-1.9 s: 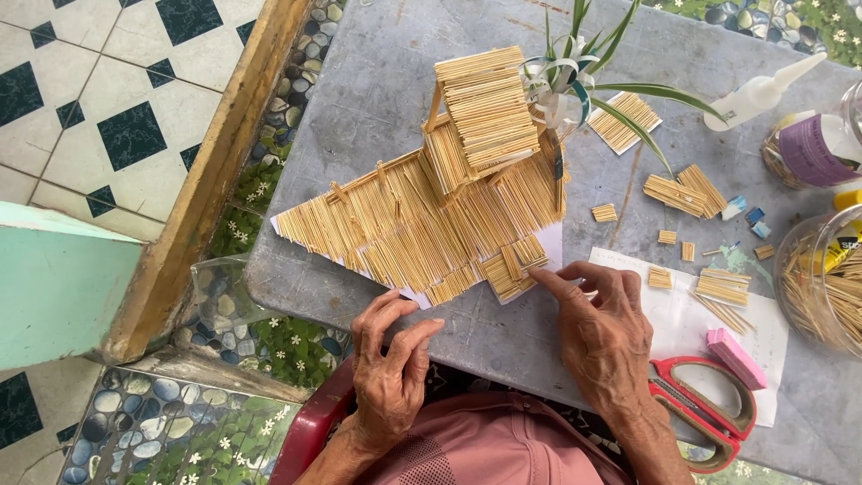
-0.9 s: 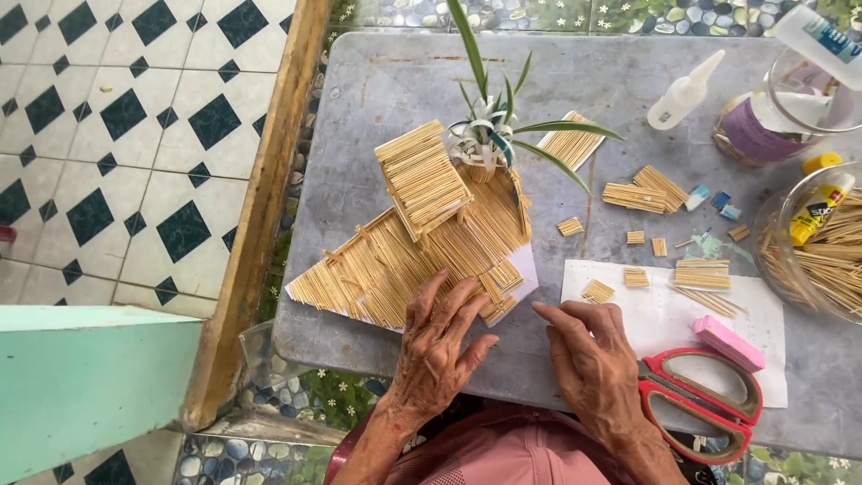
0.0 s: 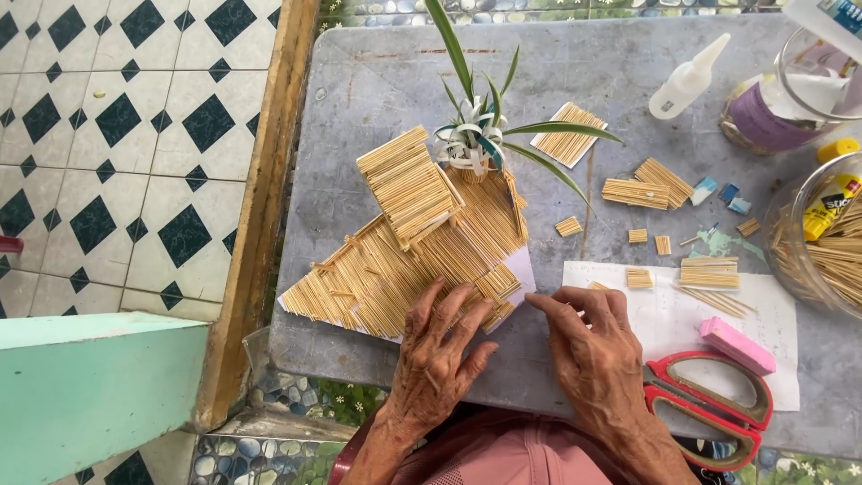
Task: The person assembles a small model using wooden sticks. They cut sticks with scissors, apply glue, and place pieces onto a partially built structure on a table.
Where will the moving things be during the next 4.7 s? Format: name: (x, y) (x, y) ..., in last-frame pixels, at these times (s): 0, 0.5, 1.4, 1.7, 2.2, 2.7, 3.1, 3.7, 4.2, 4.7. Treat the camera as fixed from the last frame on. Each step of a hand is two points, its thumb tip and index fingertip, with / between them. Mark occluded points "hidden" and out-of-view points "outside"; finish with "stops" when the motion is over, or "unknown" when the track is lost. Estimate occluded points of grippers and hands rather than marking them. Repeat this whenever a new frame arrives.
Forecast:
wooden stick model house on paper base: (407, 252) (407, 252) (407, 252) (407, 252) (407, 252) (407, 252) (407, 252) (416, 237) (426, 204) (420, 200)
left hand: (494, 339)/(490, 301) (494, 340)/(490, 301) (505, 355)/(493, 290) (508, 355)/(493, 286) (506, 348)/(493, 286) (506, 350)/(491, 290) (467, 348)/(413, 306) (402, 334)/(341, 298) (399, 293)/(351, 249) (234, 208)/(223, 196)
right hand: (556, 313)/(529, 294) (547, 318)/(519, 295) (562, 323)/(531, 297) (575, 324)/(567, 301) (619, 314)/(615, 304) (552, 293)/(531, 282) (537, 295)/(537, 269) (529, 296)/(529, 252) (540, 271)/(526, 236) (548, 273)/(525, 244)

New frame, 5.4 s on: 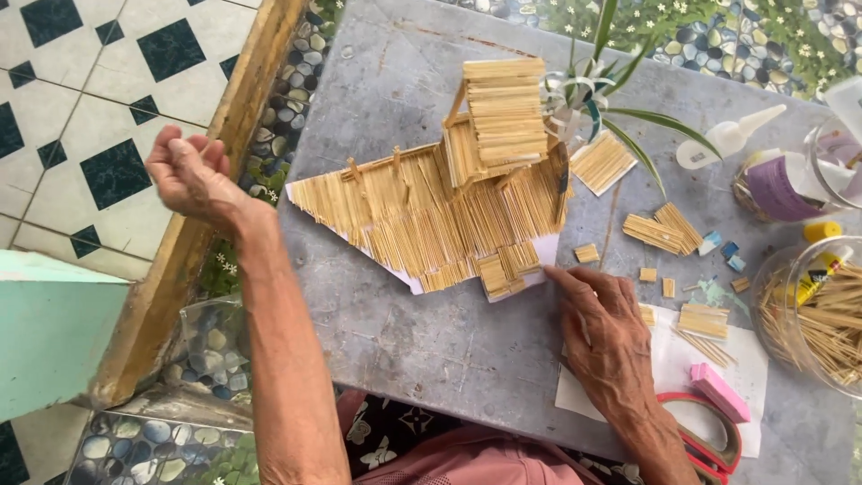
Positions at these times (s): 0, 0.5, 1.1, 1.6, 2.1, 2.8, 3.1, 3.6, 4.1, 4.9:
left hand: (176, 149)/(176, 133) (194, 129)/(190, 123) (216, 132)/(202, 117) (227, 135)/(219, 117) (220, 142)/(205, 121) (220, 136)/(208, 118) (220, 137)/(211, 119) (225, 137)/(210, 120) (220, 136)/(209, 116) (220, 136)/(213, 114)
right hand: (574, 307)/(552, 267) (562, 307)/(548, 269) (539, 306)/(531, 264) (571, 296)/(563, 260) (576, 288)/(551, 258) (571, 298)/(567, 278) (607, 329)/(608, 323) (583, 333)/(586, 327) (553, 279)/(551, 269) (544, 275)/(545, 269)

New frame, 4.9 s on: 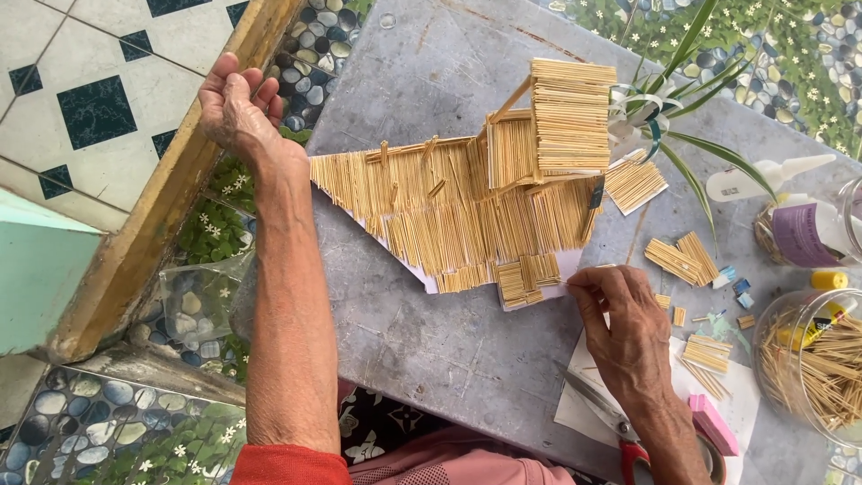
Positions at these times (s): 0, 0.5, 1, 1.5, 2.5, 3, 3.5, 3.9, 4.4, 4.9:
short wooden stick piece: hidden hidden hidden hidden hidden hidden (577, 296) (554, 287) (544, 286) (543, 285)
right hand: (574, 290)/(576, 284) (570, 291)/(568, 283) (563, 291)/(561, 279) (577, 295)/(574, 286) (630, 355)/(630, 348) (612, 371)/(614, 367) (597, 308)/(595, 300) (578, 294)/(568, 287) (564, 290)/(557, 284) (563, 287)/(556, 281)

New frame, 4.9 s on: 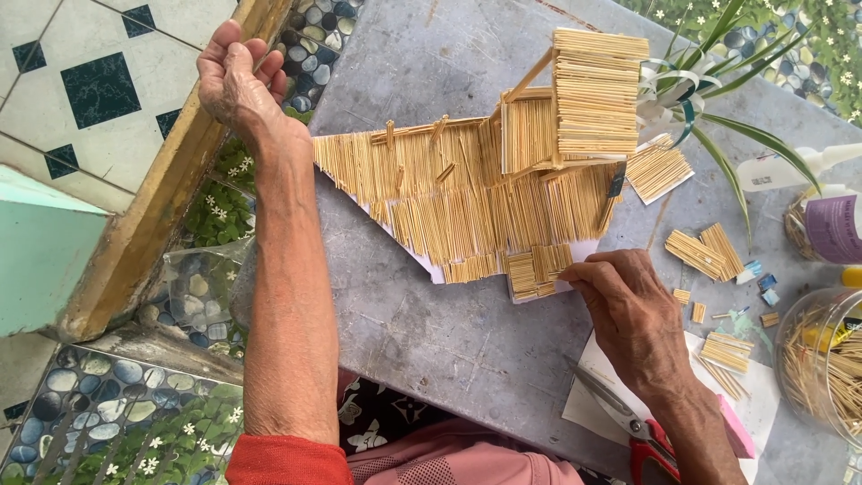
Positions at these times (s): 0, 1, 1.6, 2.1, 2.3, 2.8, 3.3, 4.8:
right hand: (576, 280)/(569, 273) (595, 291)/(585, 280) (596, 296)/(566, 276) (598, 297)/(584, 271) (599, 294)/(584, 274) (596, 294)/(581, 273) (599, 296)/(572, 282) (587, 331)/(603, 270)

